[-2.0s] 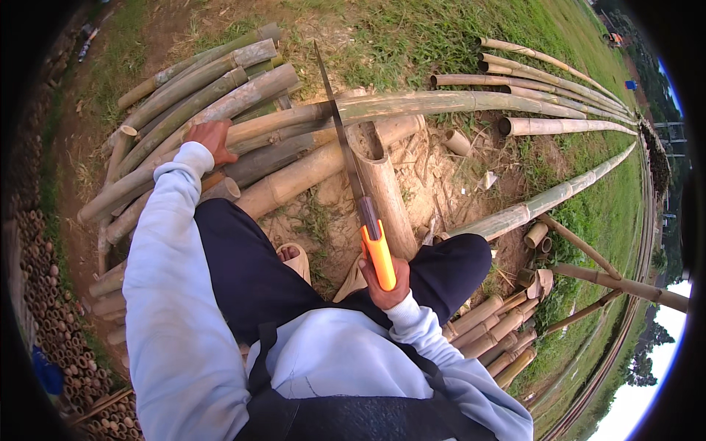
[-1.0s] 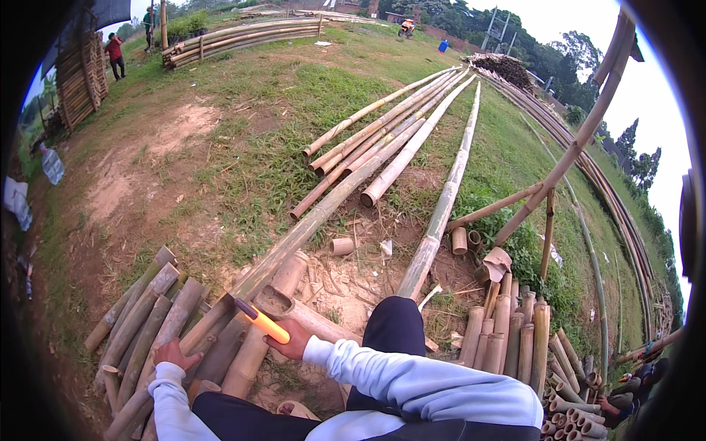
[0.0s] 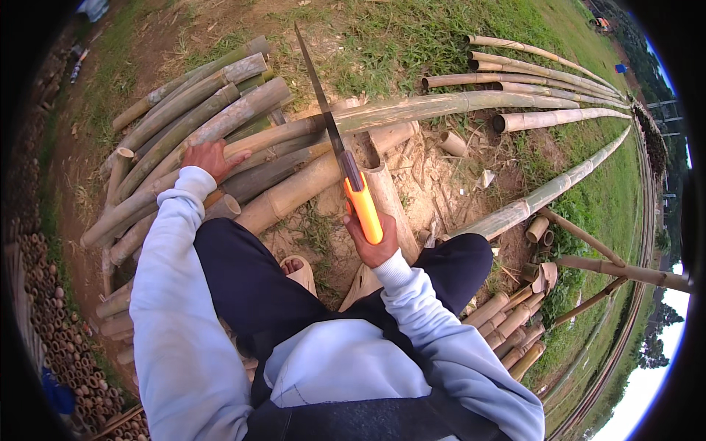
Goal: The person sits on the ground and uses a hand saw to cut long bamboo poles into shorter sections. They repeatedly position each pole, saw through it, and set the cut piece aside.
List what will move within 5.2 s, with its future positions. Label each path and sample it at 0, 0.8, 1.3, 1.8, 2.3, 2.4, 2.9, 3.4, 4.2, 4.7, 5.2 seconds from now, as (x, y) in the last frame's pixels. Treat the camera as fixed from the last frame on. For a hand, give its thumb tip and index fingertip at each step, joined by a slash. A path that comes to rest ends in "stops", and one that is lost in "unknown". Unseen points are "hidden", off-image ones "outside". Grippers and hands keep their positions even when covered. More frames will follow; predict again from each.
hand saw with orange handle: (341, 152) (347, 142) (342, 141) (349, 147) (357, 193) (349, 135) (350, 147) (349, 165) (347, 196) (363, 205) (371, 215)
long green bamboo pole: (414, 108) (415, 108) (411, 107) (412, 110) (406, 109) (414, 109) (414, 108) (414, 106) (437, 98) (440, 101) (420, 105)
left hand: (250, 151)/(219, 150) (233, 159)/(221, 131) (245, 134)/(226, 148) (241, 133)/(227, 150) (241, 134)/(226, 153) (243, 131)/(227, 149) (240, 128)/(225, 147) (240, 129)/(224, 147) (229, 137)/(218, 153) (236, 126)/(223, 139) (241, 127)/(227, 142)
right hand: (346, 220)/(354, 227) (351, 199)/(352, 200) (346, 202)/(348, 201) (357, 220)/(358, 217) (367, 257)/(368, 247) (353, 205)/(355, 203) (360, 220)/(360, 218) (358, 238)/(363, 241) (357, 265)/(361, 262) (367, 280)/(372, 270) (378, 280)/(380, 271)

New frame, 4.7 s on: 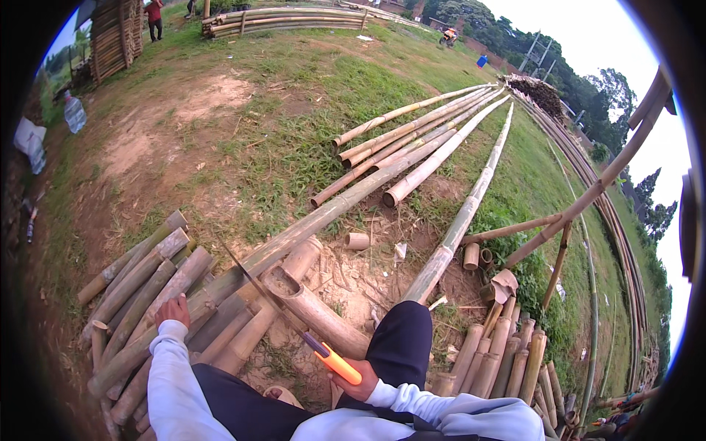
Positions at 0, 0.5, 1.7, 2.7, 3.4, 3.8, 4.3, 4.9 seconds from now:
hand saw with orange handle: (296, 325) (304, 330) (258, 282) (263, 282) (279, 309) (258, 280) (259, 281) (254, 276)
long green bamboo pole: (325, 215) (310, 227) (304, 232) stops
right hand: (327, 378)/(328, 370) (333, 374)/(332, 367) (284, 325)/(291, 328) (297, 334)/(300, 335) (311, 353)/(310, 349) (287, 325)/(291, 327) (288, 326)/(294, 331) (282, 325)/(286, 324)

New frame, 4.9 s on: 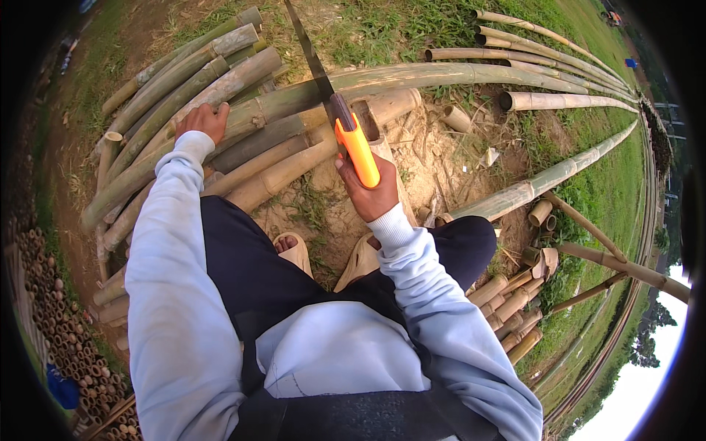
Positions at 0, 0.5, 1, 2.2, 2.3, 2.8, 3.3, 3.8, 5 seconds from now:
hand saw with orange handle: (333, 101) (339, 111) (346, 157) (366, 211) (353, 175) (363, 198) (372, 214) (364, 204) (333, 99)
right hand: (343, 176)/(347, 177) (342, 175)/(347, 174) (353, 230)/(360, 222) (378, 280)/(379, 265) (368, 246)/(371, 237) (379, 265)/(380, 259) (383, 283)/(385, 278) (376, 276)/(378, 268) (341, 166)/(346, 169)

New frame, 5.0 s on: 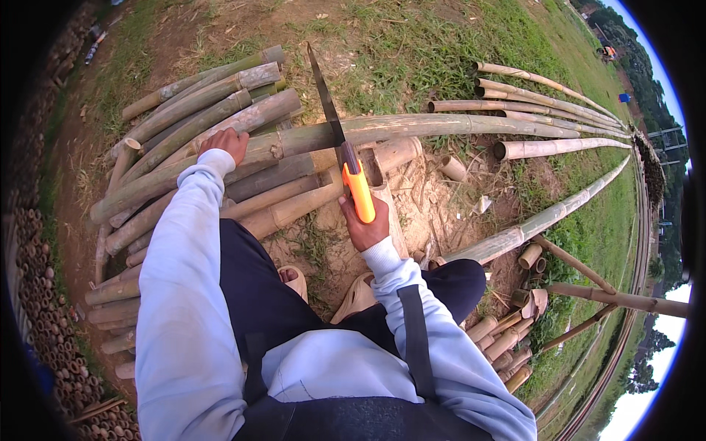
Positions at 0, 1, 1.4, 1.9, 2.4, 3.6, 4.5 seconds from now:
hand saw with orange handle: (342, 143) (347, 179) (363, 249) (360, 233) (350, 201) (360, 229) (342, 139)
right hand: (346, 206)/(349, 209) (355, 244)/(358, 243) (371, 308)/(373, 298) (366, 292)/(368, 283) (359, 261)/(362, 257) (366, 290)/(370, 284) (344, 207)/(350, 208)

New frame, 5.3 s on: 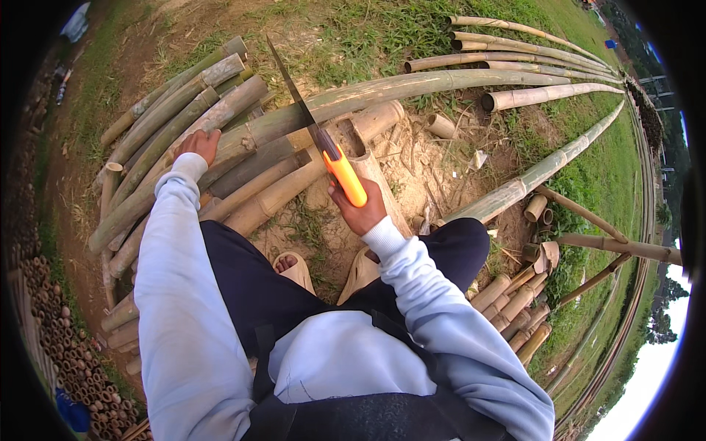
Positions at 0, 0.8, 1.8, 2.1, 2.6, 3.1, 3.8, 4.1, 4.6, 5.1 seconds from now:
hand saw with orange handle: (314, 130) (311, 118) (352, 217) (306, 104) (315, 125) (330, 169) (315, 115) (356, 216) (340, 184) (316, 130)
long green bamboo pole: (397, 87) (433, 84) (393, 89) (400, 89) (410, 90) (419, 88) (401, 93) (388, 93) (387, 93) (394, 92)
right hand: (330, 190)/(337, 191) (312, 169)/(320, 151) (368, 282)/(369, 271) (312, 148)/(323, 153) (326, 182)/(335, 184) (347, 236)/(351, 233) (321, 169)/(330, 174) (373, 283)/(375, 278) (352, 246)/(358, 247) (327, 188)/(337, 194)

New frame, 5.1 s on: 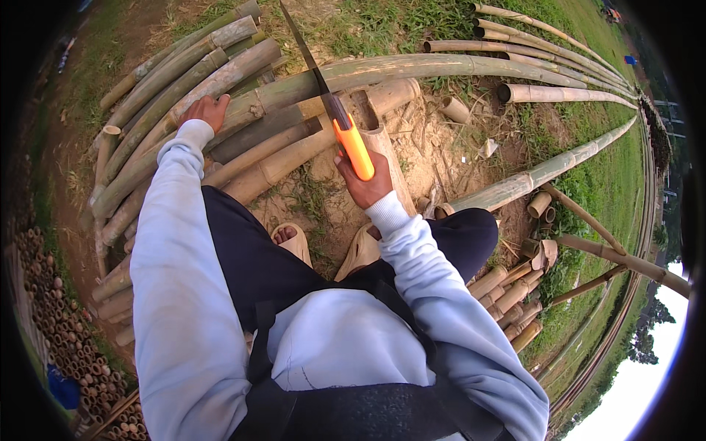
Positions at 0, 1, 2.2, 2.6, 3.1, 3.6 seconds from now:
hand saw with orange handle: (328, 97) (341, 130) (354, 134) (383, 113) (383, 112) (393, 110)
short green bamboo section: hidden hidden (179, 165) (150, 250) (146, 301) (142, 298)
left hand: (225, 95)/(210, 106) (226, 100)/(210, 111) (189, 136)/(182, 150) (154, 223)/(153, 234) (147, 280)/(147, 284) (143, 277)/(131, 267)
right hand: (336, 158)/(345, 165) (351, 192)/(357, 198) (380, 219)/(379, 211) (405, 199)/(401, 196) (409, 195)/(408, 195) (417, 198)/(414, 206)

